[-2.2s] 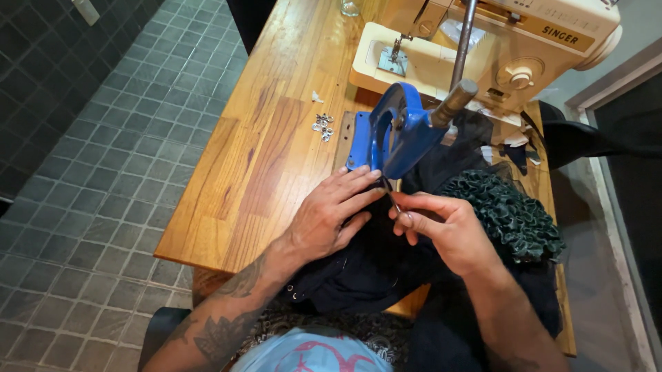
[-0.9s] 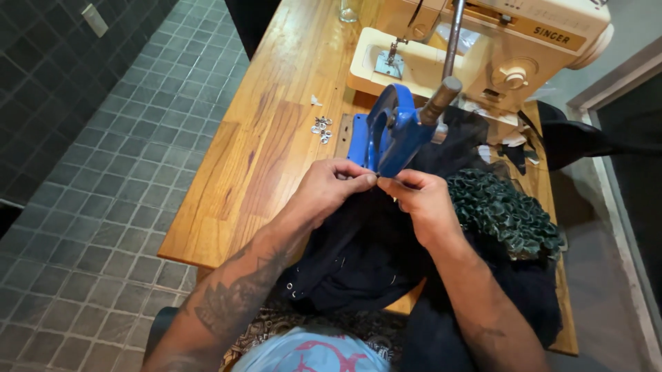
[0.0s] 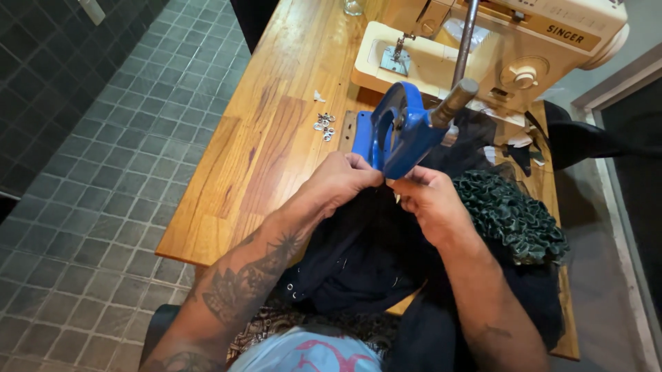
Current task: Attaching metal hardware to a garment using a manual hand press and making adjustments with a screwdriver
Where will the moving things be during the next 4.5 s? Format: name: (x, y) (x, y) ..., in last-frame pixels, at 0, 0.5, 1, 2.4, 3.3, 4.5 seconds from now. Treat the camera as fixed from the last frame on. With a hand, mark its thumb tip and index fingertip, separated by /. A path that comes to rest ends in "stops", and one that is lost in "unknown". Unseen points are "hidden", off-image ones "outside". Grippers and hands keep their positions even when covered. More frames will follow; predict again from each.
small silver scissors: (398, 197) (400, 200) (402, 203) (206, 215) (257, 192) (257, 192)
black garment: (370, 256) (370, 258) (372, 259) (385, 246) (402, 267) (378, 272)
left hand: (386, 182)/(374, 181) (383, 183)/(373, 183) (383, 179)/(383, 167) (384, 184)/(374, 187) (378, 186)/(382, 180) (378, 182)/(385, 173)
right hand: (386, 181)/(391, 182) (387, 181)/(393, 183) (387, 178)/(392, 182) (224, 219)/(219, 213) (306, 226)/(297, 214) (387, 187)/(384, 185)

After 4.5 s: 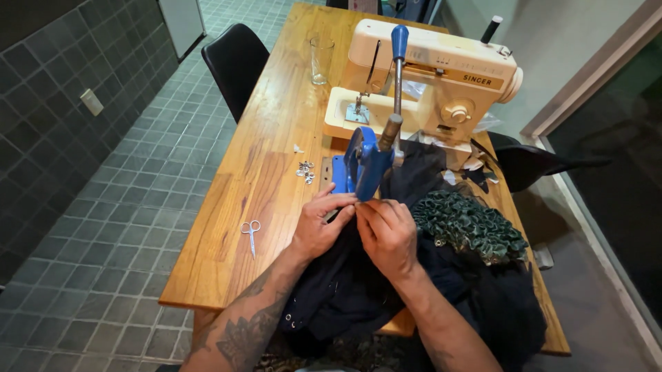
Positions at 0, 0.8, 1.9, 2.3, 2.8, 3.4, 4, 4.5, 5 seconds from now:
blue hand press lever with blue grip: (398, 81) (398, 81) (423, 67) (442, 98) (446, 148) (466, 185) (463, 190) (466, 183) (449, 179)
left hand: (354, 208)/(358, 200) (359, 207)/(361, 196) (360, 211)/(358, 204) (362, 217)/(359, 205) (366, 227)/(358, 194) stops
right hand: (360, 208)/(357, 206) (357, 204)/(363, 206) outside (506, 12)/(507, 11) (511, 89)/(497, 105) (489, 188)/(453, 200) (486, 249)/(451, 252) (496, 254)/(463, 251) (491, 239)/(452, 236)

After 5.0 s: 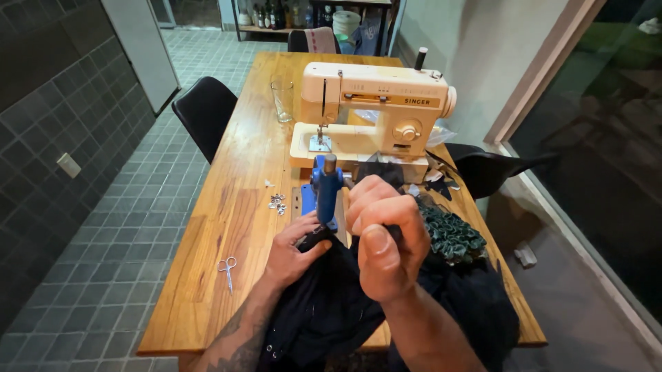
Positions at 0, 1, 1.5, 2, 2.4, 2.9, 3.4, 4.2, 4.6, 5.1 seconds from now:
black garment: (341, 303) (342, 298) (339, 289) (333, 289) (336, 285) (334, 286) (335, 287) (338, 291) stops
blue hand press lever with blue grip: (354, 186) (340, 117) (340, 111) stops
thin sewing pin: hidden hidden hidden hidden hidden (308, 238) (314, 241) (322, 249) (329, 244) hidden
left hand: (332, 243)/(325, 229) (332, 244)/(323, 228) (306, 221)/(312, 229) (311, 230)/(307, 237) (304, 245)/(294, 241) (291, 236)/(290, 235) (290, 244)/(293, 242) (333, 254)/(327, 242) (327, 243)/(325, 243) (217, 248)/(212, 250)
right hand: (372, 227)/(356, 231) (345, 121)/(331, 118) (332, 220)/(332, 210) (337, 229)/(338, 222) (347, 218)/(346, 214) (351, 242)/(348, 231) (352, 235)/(352, 234) (342, 239)/(343, 240) (345, 240)/(346, 243) (352, 233)/(354, 238)

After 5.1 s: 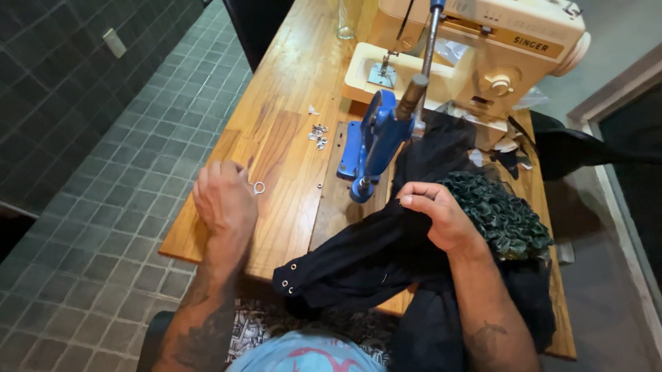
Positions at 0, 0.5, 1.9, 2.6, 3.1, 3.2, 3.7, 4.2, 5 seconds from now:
black garment: (372, 258) (369, 255) (365, 250) (362, 249) (362, 247) (361, 248) (362, 246) (358, 259) (360, 264)
left hand: (245, 174)/(239, 176) (302, 193)/(300, 186) (320, 179)/(317, 197) (321, 173)/(323, 189) (320, 163)/(322, 187) (320, 161)/(326, 186) (335, 196)/(330, 195) (311, 205)/(307, 210) (313, 151)/(310, 151)
right hand: (399, 199)/(399, 205) (400, 215)/(424, 216) (405, 186)/(405, 192) (390, 196)/(393, 193) (393, 185)/(391, 185) (391, 185)/(389, 185) (392, 187)/(390, 188) (376, 217)/(377, 216) (364, 226)/(377, 222)

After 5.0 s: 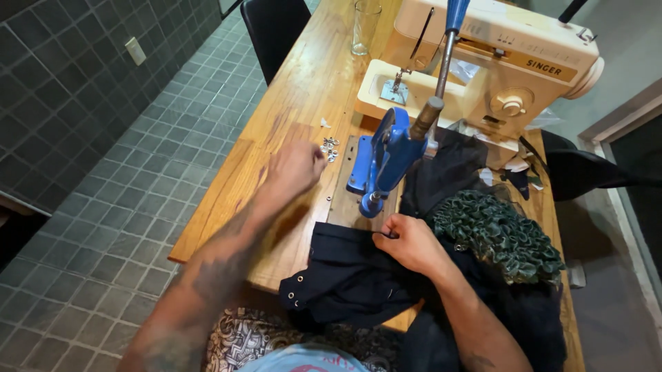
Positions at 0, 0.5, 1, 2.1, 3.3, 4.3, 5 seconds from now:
small metal snap piece: hidden hidden hidden hidden (329, 156) (378, 195) (380, 195)
left hand: (325, 163)/(321, 163) (328, 144)/(328, 143) (323, 142)/(324, 146) (325, 144)/(326, 142) (331, 159)/(330, 155) (377, 199)/(382, 189) (378, 199)/(383, 188)

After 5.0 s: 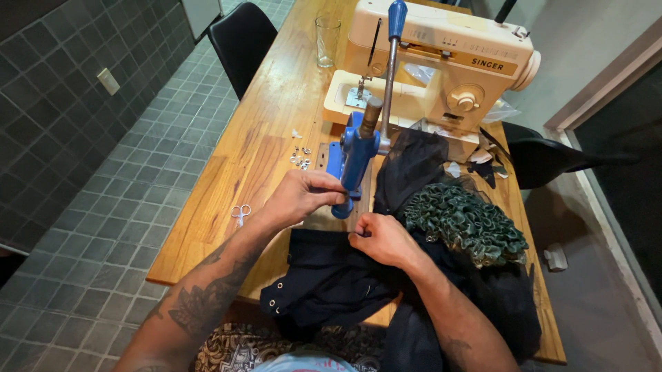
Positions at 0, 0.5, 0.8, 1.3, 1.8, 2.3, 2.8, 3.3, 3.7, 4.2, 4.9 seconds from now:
black garment: (349, 282) (349, 283) (346, 284) (346, 273) (343, 266) (345, 268) (343, 271) (340, 268) (341, 262) (340, 260) (342, 266)
left hand: (345, 200)/(349, 189) (326, 218)/(325, 206) (333, 257)/(335, 241) (303, 241)/(301, 232) (293, 209)/(291, 209) (304, 206)/(295, 203) (305, 214)/(321, 205) (297, 210)/(309, 189) (298, 195)/(305, 179) (296, 196)/(299, 179) (316, 212)/(336, 205)
right hand: (347, 240)/(359, 237) (349, 242)/(351, 239) (347, 243)/(350, 238) (364, 225)/(366, 223) (367, 212)/(367, 212) (358, 231)/(358, 218) (355, 224)/(360, 220) (348, 220)/(366, 218) (354, 204)/(372, 209) (349, 192)/(353, 193) (346, 193)/(351, 195)

